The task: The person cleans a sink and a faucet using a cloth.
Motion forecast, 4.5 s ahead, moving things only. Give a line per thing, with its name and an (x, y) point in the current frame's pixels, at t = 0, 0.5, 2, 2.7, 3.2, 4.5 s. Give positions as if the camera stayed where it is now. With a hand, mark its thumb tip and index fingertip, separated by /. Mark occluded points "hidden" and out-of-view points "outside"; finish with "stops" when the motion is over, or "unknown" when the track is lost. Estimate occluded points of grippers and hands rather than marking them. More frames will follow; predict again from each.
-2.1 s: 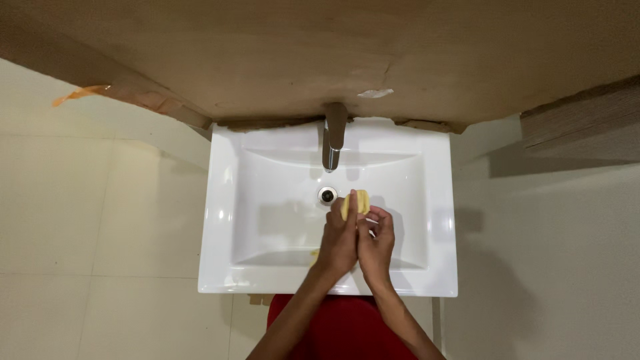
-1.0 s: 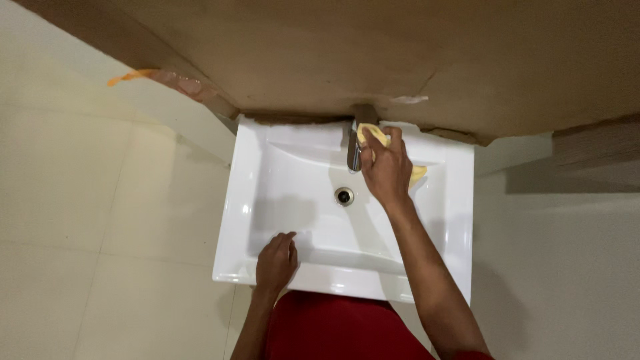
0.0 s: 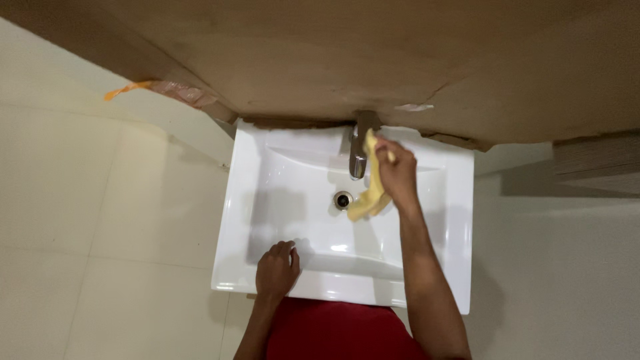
yellow cloth: (373, 188) (418, 156) (388, 209) (379, 202) (378, 181) (387, 196)
right hand: (381, 146)/(376, 133) (362, 124)/(354, 111) (384, 168)/(368, 158) (367, 154)/(369, 142) (402, 137)/(396, 130) (372, 143)/(366, 134)

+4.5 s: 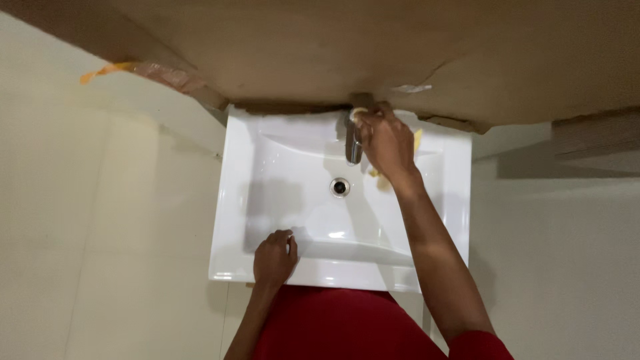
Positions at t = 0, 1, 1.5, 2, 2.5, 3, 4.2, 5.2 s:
yellow cloth: (384, 178) (376, 167) (375, 194) (366, 164) (380, 170) (414, 152) (375, 190) (401, 196)
right hand: (368, 124)/(361, 115) (368, 114)/(363, 105) (370, 148)/(365, 140) (390, 123)/(380, 115) (396, 115)/(391, 107) (363, 135)/(357, 127) (361, 148)/(358, 136) (360, 186)/(354, 179)

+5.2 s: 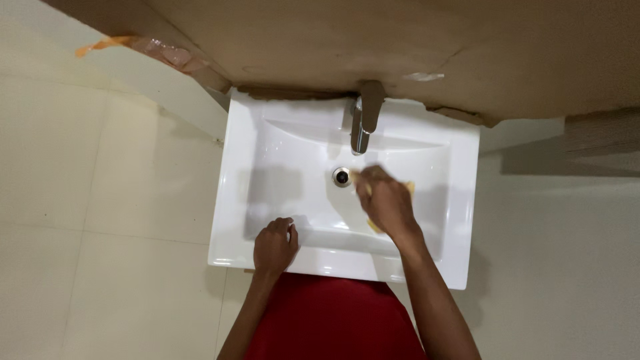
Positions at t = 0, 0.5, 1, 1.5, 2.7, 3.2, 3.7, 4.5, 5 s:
yellow cloth: (406, 190) (404, 262) (388, 263) (374, 248) (365, 244) (357, 251) (349, 251) (349, 248) (349, 244)
right hand: (364, 178)/(358, 170) (353, 246)/(353, 249) (344, 246)/(343, 251) (327, 252)/(323, 249) (329, 243)/(326, 243) (329, 247)/(325, 244) (322, 245)/(318, 243) (320, 244)/(316, 243) (316, 245)/(312, 243)

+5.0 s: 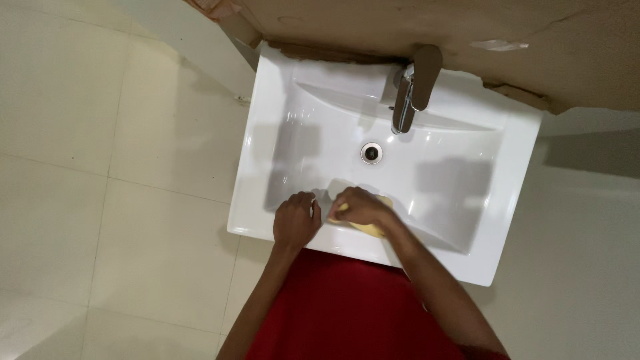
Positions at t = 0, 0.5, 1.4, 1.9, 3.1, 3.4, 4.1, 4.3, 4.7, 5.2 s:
yellow cloth: (371, 224) (395, 209) (412, 219) (415, 218) (445, 232) (455, 238) (476, 283) (448, 278) (450, 289) (424, 261)
right hand: (335, 222)/(332, 219) (345, 214)/(339, 215) (360, 216)/(358, 217) (369, 215)/(363, 218) (398, 230)/(396, 228) (410, 225)/(414, 230) (414, 263)/(414, 258) (409, 264)/(410, 257) (401, 255)/(400, 250) (376, 251)/(372, 245)

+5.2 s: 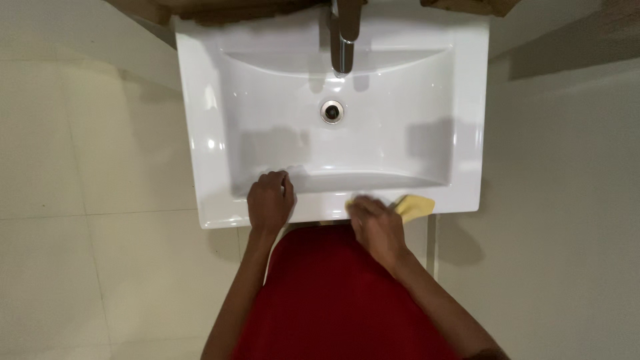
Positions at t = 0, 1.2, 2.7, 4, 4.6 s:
yellow cloth: (410, 207) (395, 195) (319, 180) (232, 72) (293, 154)
left hand: (287, 178)/(285, 178) (217, 180)/(217, 178) (190, 178)/(191, 175) (177, 183)/(178, 181) (186, 179)/(186, 177)
right hand: (360, 211)/(354, 206) (342, 209)/(338, 206) (275, 202)/(265, 198) (183, 90)/(181, 84) (264, 187)/(260, 182)

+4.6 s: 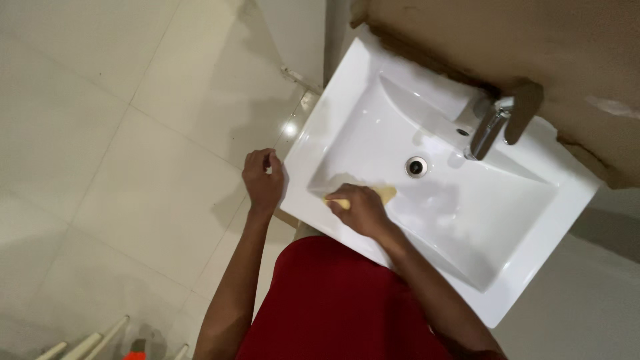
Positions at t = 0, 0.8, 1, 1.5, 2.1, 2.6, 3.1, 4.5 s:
yellow cloth: (372, 196) (406, 220) (417, 235) (446, 263) (364, 195) (340, 196) (421, 217) (425, 207)
right hand: (330, 205)/(328, 198) (362, 230)/(362, 228) (383, 249)/(381, 245) (412, 254)/(411, 254) (318, 202)/(317, 194) (312, 196)/(313, 190) (398, 226)/(400, 224) (392, 214)/(390, 209)

